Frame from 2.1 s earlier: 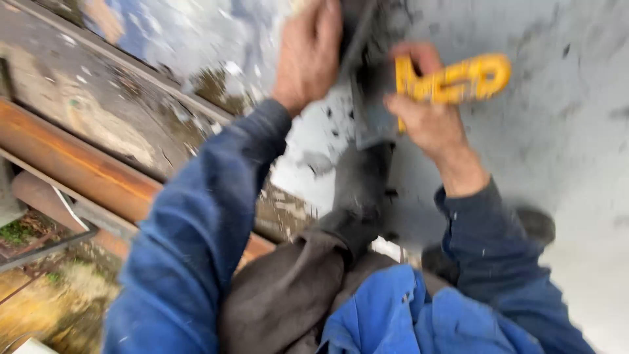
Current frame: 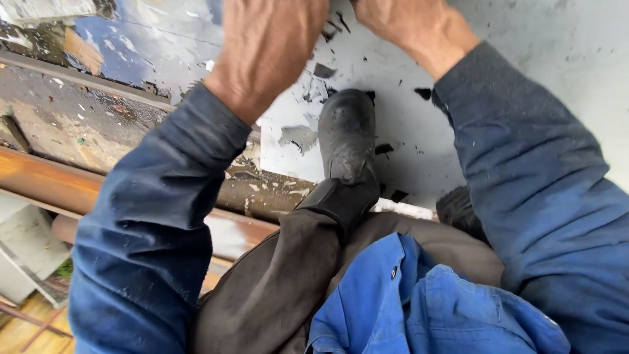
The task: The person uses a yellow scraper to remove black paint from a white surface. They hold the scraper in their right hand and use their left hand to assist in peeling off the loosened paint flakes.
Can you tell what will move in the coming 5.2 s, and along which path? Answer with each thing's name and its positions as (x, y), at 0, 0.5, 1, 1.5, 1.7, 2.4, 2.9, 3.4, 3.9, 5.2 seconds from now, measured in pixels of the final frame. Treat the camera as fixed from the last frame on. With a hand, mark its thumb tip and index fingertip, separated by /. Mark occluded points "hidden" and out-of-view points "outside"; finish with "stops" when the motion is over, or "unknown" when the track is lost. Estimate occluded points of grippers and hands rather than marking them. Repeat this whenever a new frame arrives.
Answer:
yellow-handled scraper: hidden (320, 11) outside (336, 27) hidden hidden hidden outside (338, 2) (288, 72)

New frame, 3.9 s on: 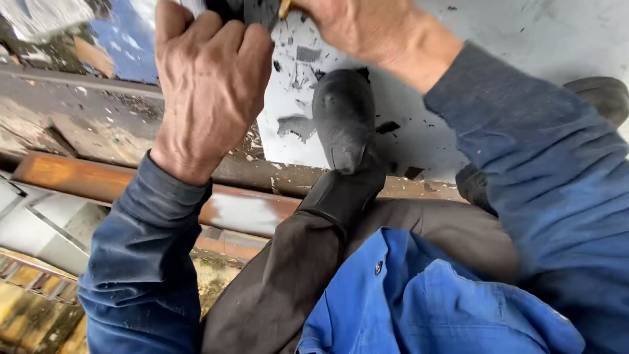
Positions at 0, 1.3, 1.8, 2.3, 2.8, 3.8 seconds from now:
yellow-handled scraper: (284, 8) (234, 111) (250, 128) (257, 129) (260, 110) (272, 100)
black round wheel-like part: (231, 9) (134, 7) stops
left hand: (257, 53)/(247, 82) (266, 132)/(230, 93) (281, 126)/(235, 85) (274, 114)/(233, 75) (278, 114)/(226, 75) (277, 115)/(235, 69)
right hand: (313, 49)/(311, 46) (243, 144)/(228, 101) (248, 133)/(239, 110) (245, 123)/(242, 114) (252, 128)/(251, 119) (259, 113)/(261, 107)

